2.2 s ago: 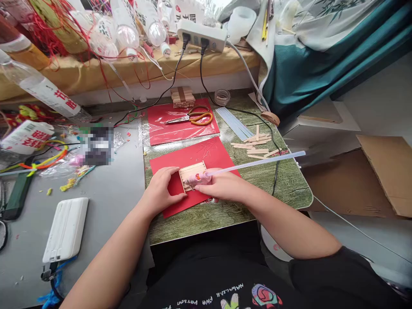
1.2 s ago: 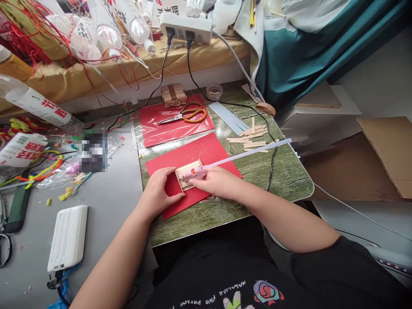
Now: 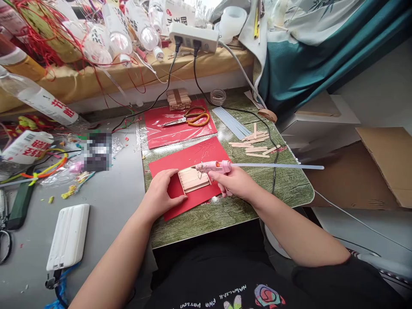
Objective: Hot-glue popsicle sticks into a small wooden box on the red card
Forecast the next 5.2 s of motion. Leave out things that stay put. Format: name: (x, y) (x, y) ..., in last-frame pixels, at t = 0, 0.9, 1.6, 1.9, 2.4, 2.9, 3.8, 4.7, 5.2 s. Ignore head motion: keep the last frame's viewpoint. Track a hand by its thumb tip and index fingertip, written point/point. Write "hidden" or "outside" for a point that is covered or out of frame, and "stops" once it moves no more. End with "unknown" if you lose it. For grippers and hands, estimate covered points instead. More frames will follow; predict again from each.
pink hot glue gun with glue stick: (216, 167) (222, 164) (223, 174) (218, 176) (215, 179) (215, 180) (217, 179) (212, 172) (212, 175)
left hand: (184, 195)/(179, 170) (184, 195)/(175, 167) (232, 201)/(230, 196) (235, 199)/(228, 181) (219, 185)/(224, 184) (220, 187)/(225, 189) (218, 188)/(228, 191) (188, 200)/(183, 167) (186, 193)/(183, 171)
right hand: (208, 174)/(203, 170) (215, 169)/(213, 174) (223, 177)/(210, 173) (221, 186)/(210, 181) (244, 186)/(239, 181) (237, 184)/(232, 180) (214, 198)/(208, 180) (207, 179)/(204, 182) (207, 182)/(203, 184)

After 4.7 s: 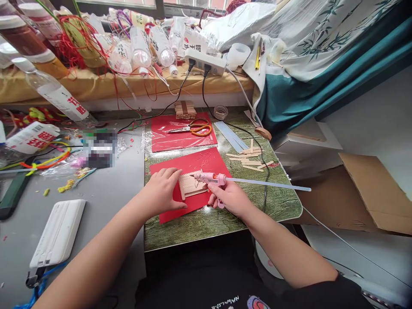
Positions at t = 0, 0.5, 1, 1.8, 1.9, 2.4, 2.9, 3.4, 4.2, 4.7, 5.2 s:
pink hot glue gun with glue stick: (212, 179) (211, 182) (211, 182) (208, 183) (208, 183) (209, 183) (209, 183) (205, 184) (203, 183) (200, 178) (197, 175)
right hand: (207, 184)/(203, 187) (206, 188)/(202, 189) (206, 189)/(201, 186) (204, 189)/(199, 184) (204, 190)/(198, 184) (204, 190)/(199, 187) (205, 190)/(200, 185) (200, 191)/(195, 186) (198, 189)/(194, 185) (195, 185)/(193, 186) (191, 182)/(187, 177)

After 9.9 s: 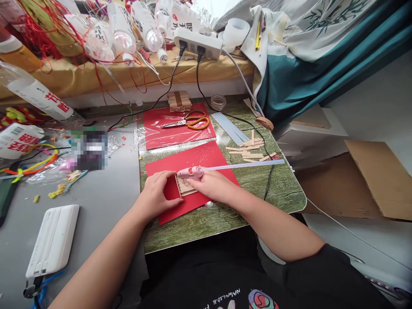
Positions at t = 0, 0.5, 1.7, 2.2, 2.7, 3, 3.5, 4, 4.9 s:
right hand: (188, 180)/(179, 173) (187, 180)/(180, 176) (186, 181)/(178, 175) (188, 183)/(178, 180) (189, 184)/(182, 179) (188, 181)/(180, 178) (188, 181)/(180, 179) (187, 181)/(187, 180) (196, 167)/(194, 155)

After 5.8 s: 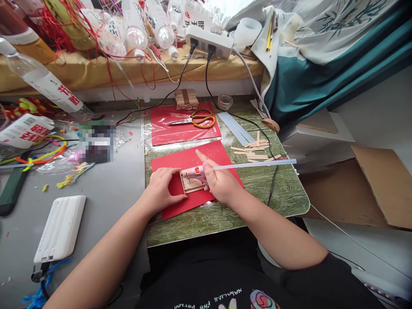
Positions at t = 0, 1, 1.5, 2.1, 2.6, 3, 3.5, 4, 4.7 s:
right hand: (204, 164)/(198, 152) (199, 181)/(200, 170) (196, 182)/(199, 177) (195, 180)/(187, 176) (194, 180)/(194, 184) (195, 181)/(196, 186) (196, 185)/(196, 191) (195, 186)/(193, 190) (194, 183)/(198, 192)

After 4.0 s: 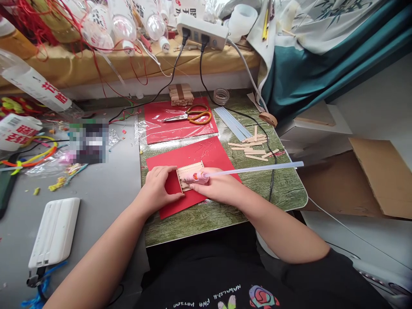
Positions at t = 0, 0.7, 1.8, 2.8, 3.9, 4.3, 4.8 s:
right hand: (191, 185)/(190, 188) (190, 181)/(195, 190) (191, 181)/(189, 186) (192, 181)/(189, 180) (191, 180)/(185, 184) (191, 180)/(188, 185) (196, 177)/(200, 182)

